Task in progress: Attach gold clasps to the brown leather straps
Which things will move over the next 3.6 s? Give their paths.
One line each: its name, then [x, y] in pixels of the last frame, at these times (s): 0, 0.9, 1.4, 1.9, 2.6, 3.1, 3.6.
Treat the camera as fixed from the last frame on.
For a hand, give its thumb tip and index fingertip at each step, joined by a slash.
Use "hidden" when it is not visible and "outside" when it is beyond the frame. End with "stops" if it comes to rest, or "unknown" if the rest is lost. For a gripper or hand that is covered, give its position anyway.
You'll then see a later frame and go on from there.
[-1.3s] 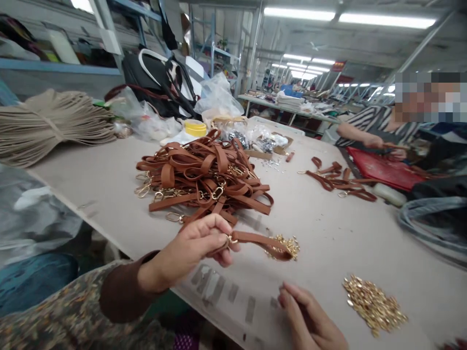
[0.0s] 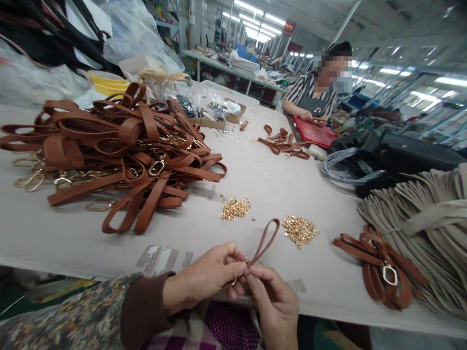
brown leather loop strap with gold clasp: [259, 251] [271, 262] [274, 263] [269, 223] [271, 236] [264, 240] [268, 241]
left hand: [255, 267]/[246, 264] [248, 275]/[261, 283] [249, 278]/[263, 285] [252, 238]/[259, 231] [250, 246]/[261, 234] [251, 248]/[253, 247] [248, 250]/[258, 249]
right hand: [251, 280]/[247, 277] [251, 278]/[248, 278] [256, 277]/[258, 285] [303, 253]/[305, 249] [304, 253]/[302, 251] [256, 256]/[253, 250] [259, 256]/[255, 249]

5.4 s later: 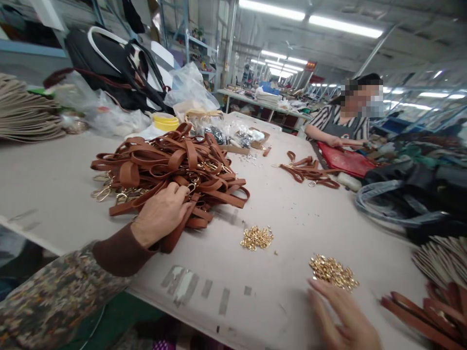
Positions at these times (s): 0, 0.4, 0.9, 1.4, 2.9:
brown leather loop strap with gold clasp: [174, 231] [152, 224] [206, 231] [276, 267] [269, 287]
left hand: [186, 200]/[185, 195] [172, 207]/[178, 200] [212, 231]/[210, 229] [294, 260]/[298, 252] [284, 284]/[296, 292]

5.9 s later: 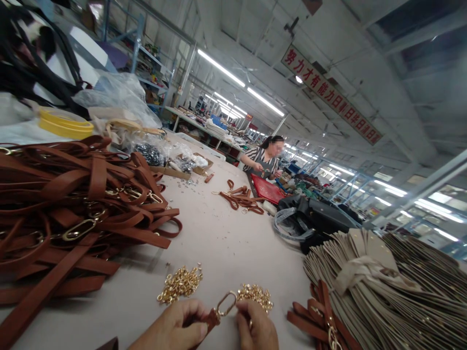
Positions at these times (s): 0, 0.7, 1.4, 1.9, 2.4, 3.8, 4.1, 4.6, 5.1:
brown leather loop strap with gold clasp: [208, 324] outside outside outside hidden hidden hidden hidden hidden
brown leather loop strap with gold clasp: [44, 294] [44, 294] [44, 294] [42, 297] [40, 301] [195, 320] [192, 324] [191, 330] [198, 340]
left hand: [212, 321]/[213, 326] [207, 321]/[216, 321] [207, 337]/[213, 332] unknown
right hand: [242, 312]/[238, 310] [218, 334]/[212, 330] [219, 329]/[218, 321] [291, 320]/[277, 327] [293, 312]/[293, 308] [203, 332]/[205, 327] [203, 333]/[203, 330] [201, 333]/[204, 336] [207, 341]/outside

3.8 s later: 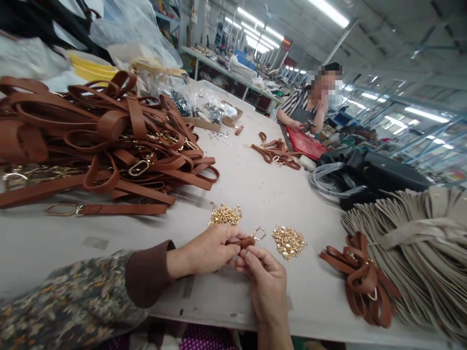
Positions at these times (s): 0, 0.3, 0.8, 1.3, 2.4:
brown leather loop strap with gold clasp: [237, 245] [234, 247] [234, 250] [241, 258] [231, 271]
left hand: [248, 253]/[255, 253] [244, 254]/[250, 261] [238, 256]/[245, 266] [243, 264]/[251, 277] [259, 264]/[257, 264]
right hand: [245, 253]/[245, 250] [244, 254]/[244, 252] [243, 254]/[245, 256] [250, 260]/[252, 266] [293, 261]/[291, 262]

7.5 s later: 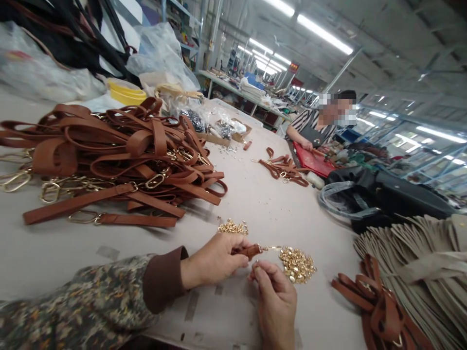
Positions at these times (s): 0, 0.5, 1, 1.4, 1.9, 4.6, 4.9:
brown leather loop strap with gold clasp: [241, 253] [244, 262] [247, 267] [228, 268] [243, 259] hidden hidden
brown leather loop strap with gold clasp: [82, 202] [82, 202] [82, 202] [82, 202] [82, 202] [93, 203] [153, 240]
left hand: [248, 265]/[256, 263] [245, 269]/[257, 274] [250, 273]/[261, 279] [253, 259]/[251, 267] [255, 261]/[250, 264] [108, 210]/[110, 196] [173, 241]/[186, 233]
right hand: [258, 270]/[256, 266] [253, 269]/[251, 267] [256, 270]/[258, 276] [287, 263]/[282, 255] [285, 254]/[278, 256] [240, 265]/[234, 259] [229, 261]/[227, 265]

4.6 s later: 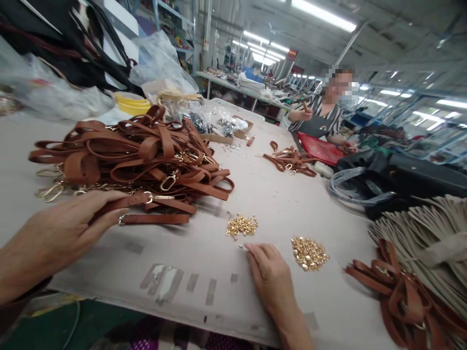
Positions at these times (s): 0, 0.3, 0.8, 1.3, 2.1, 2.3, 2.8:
brown leather loop strap with gold clasp: [117, 204] [168, 232] [245, 242] [253, 245] [261, 252] [261, 250] [245, 246]
left hand: [129, 210]/[129, 199] [188, 234]/[198, 227] [269, 243]/[272, 232] [262, 257]/[272, 253] [261, 259]/[272, 268] [266, 258]/[273, 260] [263, 232]/[265, 250]
right hand: [251, 255]/[246, 249] [241, 252]/[239, 255] [259, 249]/[251, 247] [268, 251]/[266, 251] [266, 254]/[268, 262] [274, 249]/[272, 253] [296, 240]/[289, 240]

